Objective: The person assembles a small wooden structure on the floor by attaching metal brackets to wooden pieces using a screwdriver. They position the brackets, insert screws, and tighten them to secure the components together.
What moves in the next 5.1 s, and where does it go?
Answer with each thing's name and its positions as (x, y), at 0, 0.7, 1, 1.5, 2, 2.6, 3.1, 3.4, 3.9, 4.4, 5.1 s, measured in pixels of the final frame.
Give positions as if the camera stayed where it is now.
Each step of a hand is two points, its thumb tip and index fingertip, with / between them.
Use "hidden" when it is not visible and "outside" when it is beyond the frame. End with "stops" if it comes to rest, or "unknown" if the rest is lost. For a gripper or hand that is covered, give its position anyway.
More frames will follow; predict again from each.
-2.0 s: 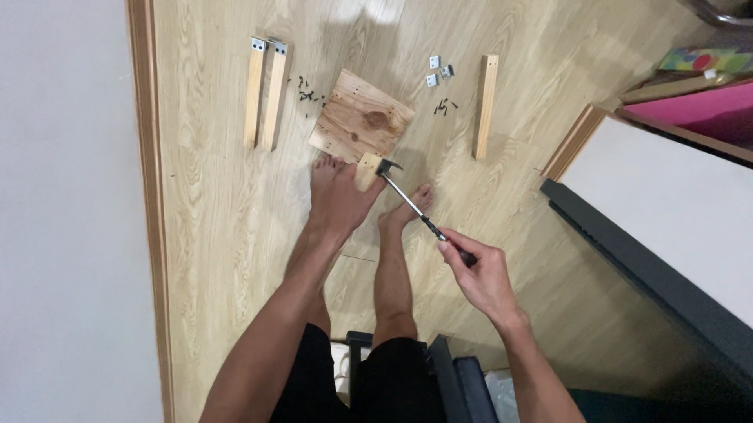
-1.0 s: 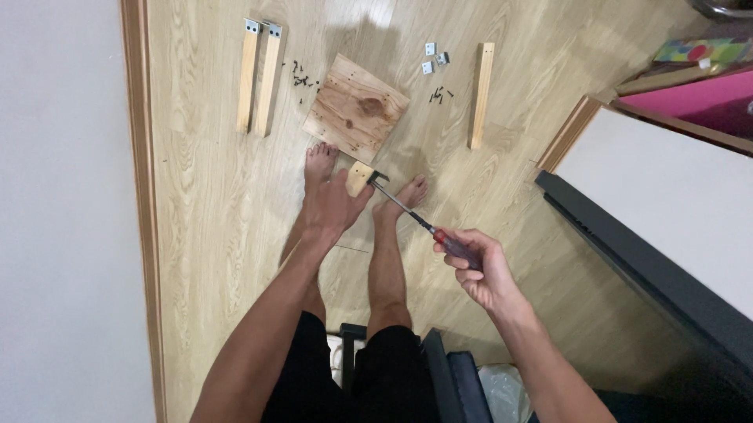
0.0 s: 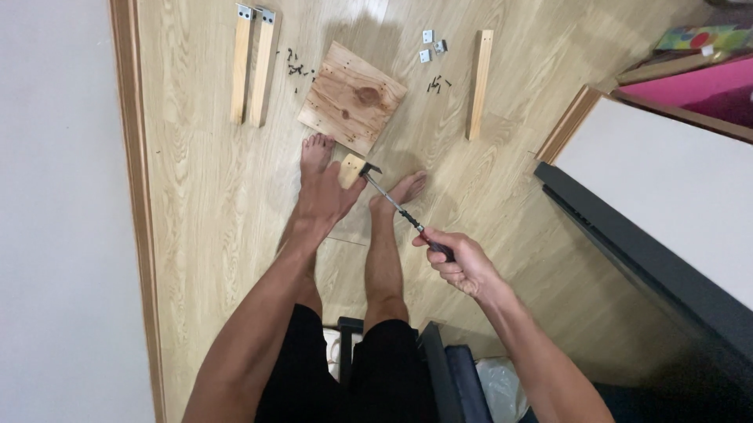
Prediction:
screwdriver with red and black handle: (413, 222) (412, 217) (404, 211) (410, 209) (410, 206) (412, 210) (420, 212) (410, 213) (416, 211) (408, 214) (407, 215)
left hand: (362, 179)/(338, 164) (360, 178)/(336, 163) (354, 176)/(325, 135) (357, 170)/(335, 146) (357, 175)/(323, 135) (359, 178)/(329, 140) stops
right hand: (428, 236)/(417, 244) (431, 221)/(417, 236) (414, 224)/(419, 215) (431, 220)/(416, 225) (436, 215)/(437, 195) (426, 231)/(431, 226) (445, 215)/(429, 224) (428, 222)/(433, 220) (445, 208)/(428, 219) (422, 225)/(428, 213) (418, 230)/(425, 225)

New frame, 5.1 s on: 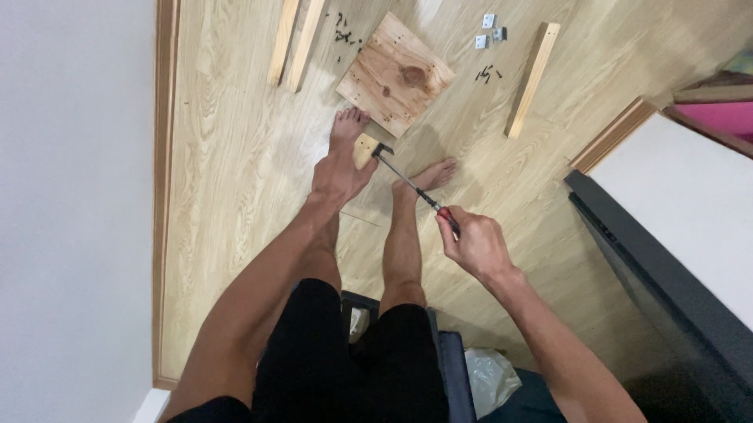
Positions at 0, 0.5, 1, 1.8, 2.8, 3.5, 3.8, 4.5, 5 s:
screwdriver with red and black handle: (429, 201) (435, 202) (429, 200) (434, 200) (441, 194) (444, 196) (448, 195) stops
wooden leg with metal bracket: (365, 150) (367, 151) (359, 156) (367, 154) (374, 143) (378, 138) stops
left hand: (378, 159)/(363, 111) (380, 156)/(362, 110) (374, 164)/(350, 149) (379, 162)/(362, 110) (385, 151)/(363, 107) (391, 148)/(373, 132) (391, 149)/(368, 126) (394, 148)/(365, 121) (396, 144)/(365, 116)
right hand: (439, 218)/(446, 214) (464, 211)/(445, 204) (445, 212)/(454, 201) (445, 216)/(455, 205) (452, 212)/(460, 193) (462, 206)/(450, 220) (460, 215)/(466, 217) stops

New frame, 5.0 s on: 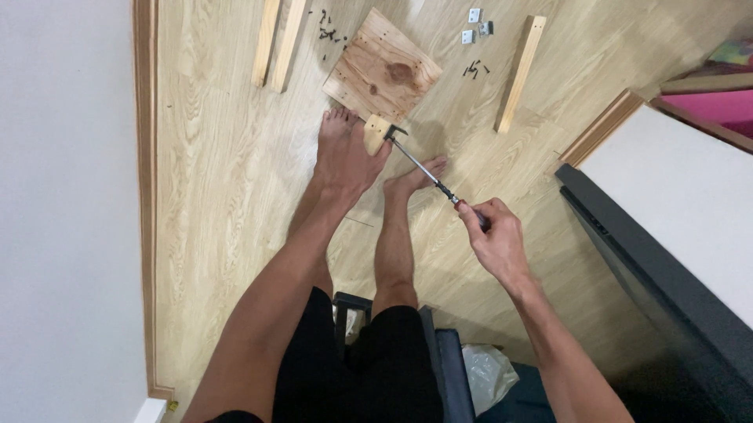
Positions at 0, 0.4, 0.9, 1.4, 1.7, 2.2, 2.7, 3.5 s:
screwdriver with red and black handle: (447, 193) (448, 191) (447, 190) (453, 189) (458, 187) (480, 165) (461, 128) (462, 130)
wooden leg with metal bracket: (375, 134) (375, 136) (373, 134) (376, 137) (378, 132) (390, 130) (416, 142) (417, 146)
left hand: (390, 142)/(357, 115) (388, 143)/(354, 109) (386, 143)/(352, 113) (392, 146)/(368, 135) (397, 138)/(374, 137) (409, 136)/(387, 138) (433, 154)/(403, 142) (434, 158)/(404, 146)
right hand: (460, 208)/(463, 210) (464, 206)/(467, 204) (459, 203)/(468, 201) (464, 203)/(473, 197) (465, 206)/(480, 197) (479, 193)/(493, 180) (448, 145)/(450, 149) (440, 160)/(444, 157)

